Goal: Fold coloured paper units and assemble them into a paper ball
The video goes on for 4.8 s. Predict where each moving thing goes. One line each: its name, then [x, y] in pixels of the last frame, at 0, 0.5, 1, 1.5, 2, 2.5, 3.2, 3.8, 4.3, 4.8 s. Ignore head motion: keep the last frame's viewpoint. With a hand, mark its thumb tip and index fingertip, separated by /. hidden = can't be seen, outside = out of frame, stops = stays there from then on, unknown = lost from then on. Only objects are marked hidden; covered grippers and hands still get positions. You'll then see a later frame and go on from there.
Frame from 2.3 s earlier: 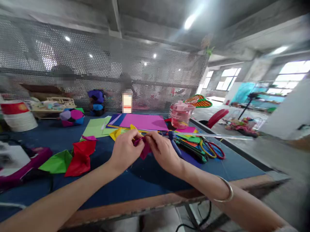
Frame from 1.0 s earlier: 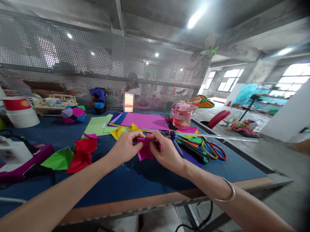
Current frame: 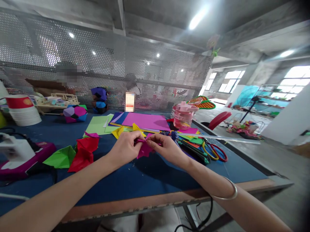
magenta folded paper unit: [144, 149] [147, 152] [147, 153] [150, 151] [152, 148] [149, 146] [149, 144] [147, 145] [149, 147] [145, 145]
left hand: [141, 142]/[145, 145] [142, 145]/[146, 148] [145, 144]/[145, 148] [145, 146]/[147, 149] [145, 153]/[151, 147] [141, 143]/[148, 137] [149, 139]/[150, 137] [150, 139]/[148, 139] [147, 141]/[147, 142] [144, 137]/[145, 139]
right hand: [146, 142]/[146, 143] [150, 145]/[150, 150] [153, 146]/[147, 149] [151, 146]/[149, 149] [153, 144]/[153, 150] [152, 139]/[146, 141] [153, 142]/[152, 144] [153, 141]/[148, 141] [150, 139]/[151, 144] [148, 139]/[148, 144]

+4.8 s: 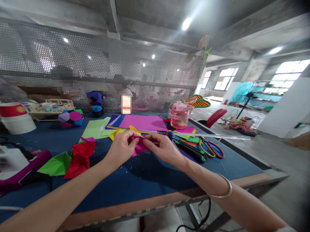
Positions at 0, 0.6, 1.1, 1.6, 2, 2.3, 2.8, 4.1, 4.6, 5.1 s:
magenta folded paper unit: [139, 146] [141, 148] [144, 149] [136, 150] [131, 148] stops
left hand: [139, 138]/[141, 140] [142, 143]/[144, 144] [141, 145]/[142, 148] [136, 143]/[138, 143] [137, 138]/[139, 134] [148, 144]/[145, 142] [149, 140]/[140, 145] [142, 140]/[145, 142] [144, 143]/[143, 147] [143, 143]/[142, 146]
right hand: [143, 140]/[144, 145] [149, 144]/[149, 148] [147, 146]/[149, 151] [144, 140]/[145, 148] [143, 141]/[145, 142] [142, 143]/[146, 142] [144, 139]/[146, 141] [144, 143]/[144, 150] [145, 143]/[144, 150] [151, 134]/[142, 147]

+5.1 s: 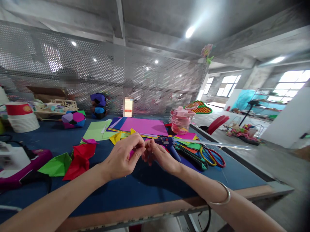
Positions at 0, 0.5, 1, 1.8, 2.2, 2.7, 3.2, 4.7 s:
left hand: [144, 148]/[143, 151] [147, 152]/[150, 150] [145, 149]/[145, 155] [147, 154]/[149, 155] [147, 153]/[149, 157] [147, 158]/[143, 166] [148, 153]/[146, 159] [147, 161]/[137, 153]
right hand: [152, 139]/[142, 152] [150, 142]/[144, 155] [147, 146]/[144, 157] [151, 154]/[144, 154] [149, 154]/[144, 155] [153, 140]/[143, 151] [149, 147]/[145, 157] [147, 163]/[148, 162]

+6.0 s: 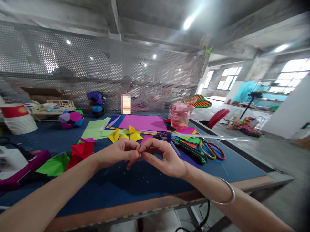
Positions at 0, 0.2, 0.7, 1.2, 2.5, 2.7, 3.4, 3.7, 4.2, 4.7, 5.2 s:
left hand: [140, 155]/[138, 159] [142, 154]/[140, 160] [141, 148]/[140, 155] [144, 152]/[140, 157] [147, 146]/[138, 154] [147, 152]/[133, 158] [144, 148]/[141, 146] [148, 147]/[139, 148] [143, 146]/[135, 151] [142, 145]/[141, 147] [145, 152]/[140, 150]
right hand: [143, 156]/[140, 154] [144, 154]/[140, 153] [143, 145]/[142, 152] [140, 155]/[147, 154] [143, 149]/[146, 150] [145, 145]/[147, 150] [143, 144]/[140, 141] [141, 146]/[140, 143] [140, 148]/[142, 148] [140, 148]/[140, 146] [140, 149]/[141, 149]

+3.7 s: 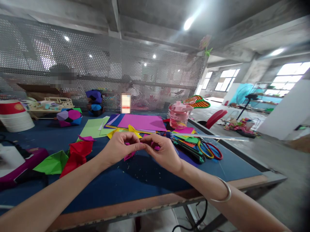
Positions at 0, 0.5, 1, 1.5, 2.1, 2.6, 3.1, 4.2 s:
magenta folded paper unit: [129, 153] [129, 153] [129, 153] [129, 153] [129, 153] [130, 150] [134, 148] [135, 149]
left hand: [147, 146]/[139, 147] [143, 145]/[135, 149] [142, 144]/[140, 146] [144, 151]/[139, 149] [143, 144]/[136, 147] [130, 147]/[137, 139] [135, 144]/[134, 147] unknown
right hand: [141, 145]/[139, 142] [140, 147]/[142, 147] [139, 147]/[140, 145] [139, 147]/[140, 148] [142, 141]/[143, 148] [143, 146]/[139, 144] [142, 143]/[142, 139] [138, 143]/[136, 143]

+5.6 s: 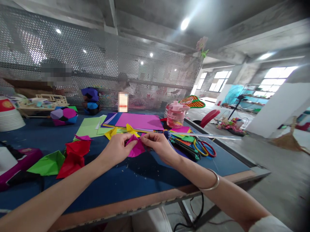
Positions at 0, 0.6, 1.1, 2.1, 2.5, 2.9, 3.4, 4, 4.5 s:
magenta folded paper unit: [136, 146] [131, 143] [128, 140] [128, 142] [128, 142] [128, 141] [127, 137] [128, 140] [130, 142]
dark blue hot glue gun: [166, 134] [163, 136] [155, 127] [152, 144] [152, 144] [152, 144] [157, 134] [161, 135] [161, 135]
left hand: [138, 141]/[137, 145] [133, 138]/[132, 142] [129, 135]/[126, 141] [130, 137]/[124, 144] [130, 137]/[124, 144] [129, 137]/[123, 143] [128, 134]/[127, 137] [129, 137]/[128, 140] [130, 138]/[126, 143]
right hand: [140, 137]/[143, 144] [165, 142]/[167, 140] [150, 133]/[151, 140] [147, 148]/[147, 146] [147, 148]/[149, 148] [147, 148]/[146, 145] [151, 139]/[155, 143] [156, 140]/[161, 143] [170, 160]/[175, 167]

